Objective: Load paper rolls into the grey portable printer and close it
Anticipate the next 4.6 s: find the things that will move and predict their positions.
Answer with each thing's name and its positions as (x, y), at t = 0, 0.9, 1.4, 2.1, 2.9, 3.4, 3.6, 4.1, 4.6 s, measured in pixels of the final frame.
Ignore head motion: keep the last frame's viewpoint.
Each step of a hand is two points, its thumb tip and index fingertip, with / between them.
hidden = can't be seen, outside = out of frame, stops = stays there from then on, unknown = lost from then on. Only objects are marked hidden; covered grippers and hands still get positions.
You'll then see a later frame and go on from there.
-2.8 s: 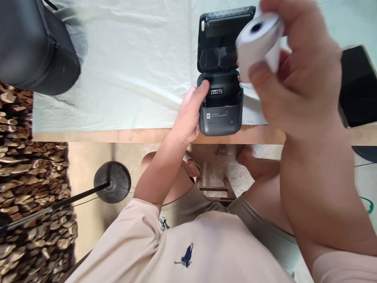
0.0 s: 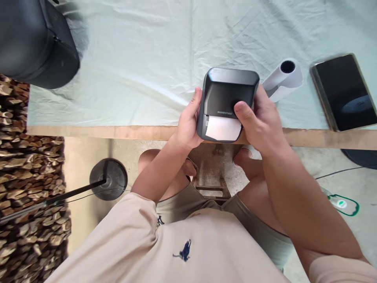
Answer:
grey portable printer: (227, 104) (229, 103) (228, 108) (215, 97) (217, 97) (218, 97) (221, 99) (224, 103) (232, 105)
white paper roll with narrow core: (223, 127) (229, 107) (233, 111) (241, 103) (252, 93) stops
white paper roll with wide core: (282, 78) (282, 78) (282, 78) (282, 78) (297, 65) (337, 40) (310, 31) (231, 97) (231, 113)
left hand: (198, 83)/(218, 80) (206, 84)/(229, 90) (216, 93)/(228, 98) (190, 82)/(219, 87) (190, 81)/(220, 85) (194, 80)/(222, 83) (198, 81)/(226, 87) (210, 87)/(221, 90) (227, 118)/(223, 90)
right hand: (235, 102)/(231, 87) (282, 38)/(291, 47) (238, 112)/(232, 93) unknown

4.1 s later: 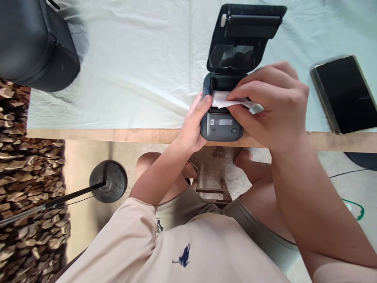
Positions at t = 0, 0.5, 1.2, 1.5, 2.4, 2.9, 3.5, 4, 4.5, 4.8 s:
grey portable printer: (224, 106) (232, 108) (216, 104) (218, 103) (232, 110) (232, 112) (234, 110) (233, 110) (230, 107) (229, 106)
white paper roll with narrow core: (252, 96) (252, 96) (252, 96) (252, 96) (252, 96) (252, 96) (252, 96) (263, 105) (298, 87) (301, 76)
white paper roll with wide core: (231, 100) (231, 117) (214, 128) (213, 124) (235, 110) (265, 93) (320, 69) (311, 83) stops
left hand: (209, 91)/(221, 94) (227, 121)/(223, 93) (191, 98)/(210, 99) (189, 91)/(210, 95) (217, 95)/(228, 103) (223, 99)/(231, 105) (214, 93)/(233, 101) (211, 95)/(227, 101) (209, 86)/(231, 95) (207, 85)/(232, 94)
right hand: (229, 104)/(228, 106) (283, 63)/(299, 22) (222, 95)/(235, 63) (227, 105)/(242, 52) (258, 92)/(257, 89) (277, 102)/(278, 77) (302, 88)/(326, 60) (256, 111)/(253, 98) (287, 96)/(315, 78) (286, 85)/(298, 74)

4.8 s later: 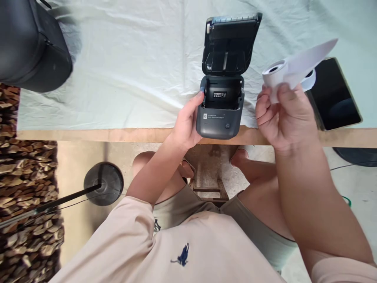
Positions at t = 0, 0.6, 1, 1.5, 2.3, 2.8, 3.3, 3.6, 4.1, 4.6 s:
grey portable printer: (220, 105) (224, 108) (226, 110) (223, 110) (220, 104) (222, 102) (223, 103) (223, 102) (227, 101) (212, 101)
white paper roll with narrow core: (282, 76) (245, 87) (242, 96) (233, 105) (219, 104) (225, 103) (227, 103) (227, 107) (228, 109) (212, 119)
left hand: (199, 85)/(222, 93) (207, 92)/(222, 99) (221, 99)/(226, 100) (216, 93)/(223, 101) (216, 101)/(216, 95) (225, 106)/(215, 91) (225, 103)/(215, 88) (225, 108)/(214, 91) (223, 124)/(210, 84) (200, 98)/(206, 88)
right hand: (272, 84)/(283, 75) (240, 102)/(257, 92) (240, 105)/(245, 92) (240, 109)/(234, 108) (227, 109)/(242, 79) (228, 113)/(242, 75) (230, 120)/(239, 80) (246, 109)/(241, 83) (293, 35)/(253, 38) (217, 93)/(220, 65)

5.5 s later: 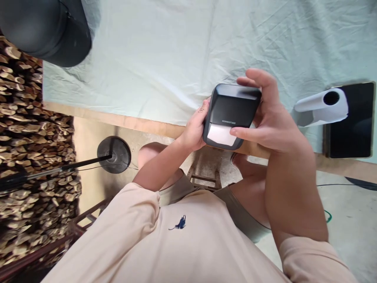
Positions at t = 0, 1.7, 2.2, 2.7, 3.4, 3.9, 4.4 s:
grey portable printer: (231, 116) (228, 114) (228, 115) (230, 115) (231, 117) (237, 123) (229, 123)
white paper roll with narrow core: (222, 134) (266, 93) (266, 96) stops
white paper roll with wide core: (320, 106) (320, 106) (320, 100) (349, 101) (234, 123) (234, 141) (224, 146)
left hand: (208, 95)/(226, 100) (208, 99)/(229, 105) (210, 100)/(229, 105) (211, 101)/(231, 103) (220, 108)/(229, 107) (229, 131)/(230, 108) (222, 122)/(228, 110)
right hand: (231, 135)/(246, 74) (251, 103)/(261, 83) (290, 102)/(328, 83) (289, 111)/(309, 76) (232, 128)/(229, 128) (298, 114)/(310, 79) (226, 130)/(248, 92)

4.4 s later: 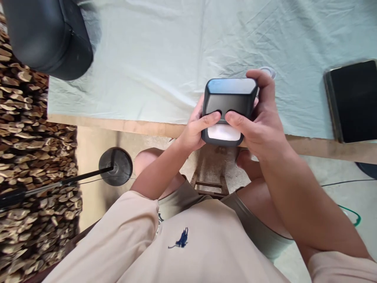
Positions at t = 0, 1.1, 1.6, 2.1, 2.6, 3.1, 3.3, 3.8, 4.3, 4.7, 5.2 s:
white paper roll with narrow core: (268, 74) (268, 74) (268, 74) (268, 74) (271, 74) (276, 71) (239, 94) (236, 105) (236, 116) (232, 132) (231, 128)
white paper roll with wide core: (224, 132) (244, 112) (274, 87) (318, 64) (326, 72) stops
left hand: (220, 109)/(225, 99) (223, 97)/(233, 98) (219, 97)/(229, 98) (216, 98)/(230, 94) (214, 98)/(229, 100) (216, 99)/(229, 97) (220, 98)/(229, 96) (213, 95)/(224, 100) (233, 123)/(228, 94) (226, 115)/(224, 93) (204, 89)/(230, 95)
right hand: (226, 117)/(244, 76) (253, 85)/(262, 87) (268, 99)/(269, 65) (295, 80)/(317, 52) (257, 83)/(265, 63) (256, 83)/(253, 49) (236, 95)/(234, 88) (235, 101)/(227, 110) (286, 72)/(292, 41) (235, 109)/(245, 76) (242, 107)/(254, 69)

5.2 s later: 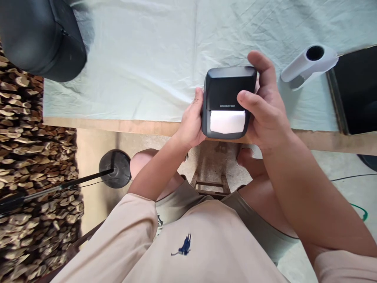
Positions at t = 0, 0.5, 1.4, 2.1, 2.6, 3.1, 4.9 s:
grey portable printer: (229, 102) (229, 104) (227, 102) (224, 99) (225, 99) (226, 101) (212, 114)
white paper roll with narrow core: (227, 122) (228, 107) (270, 70) (258, 76) stops
white paper roll with wide core: (307, 64) (307, 64) (307, 64) (307, 64) (306, 60) hidden (205, 143)
left hand: (198, 83)/(226, 89) (197, 80)/(221, 83) (206, 88)/(224, 90) (200, 86)/(222, 86) (205, 85)/(228, 85) (207, 87)/(226, 87) (201, 111)/(206, 100)
right hand: (238, 99)/(250, 58) (240, 87)/(265, 41) (282, 66)/(278, 31) (250, 94)/(264, 58) (282, 72)/(309, 42) (293, 47)/outside (208, 116)/(223, 74)

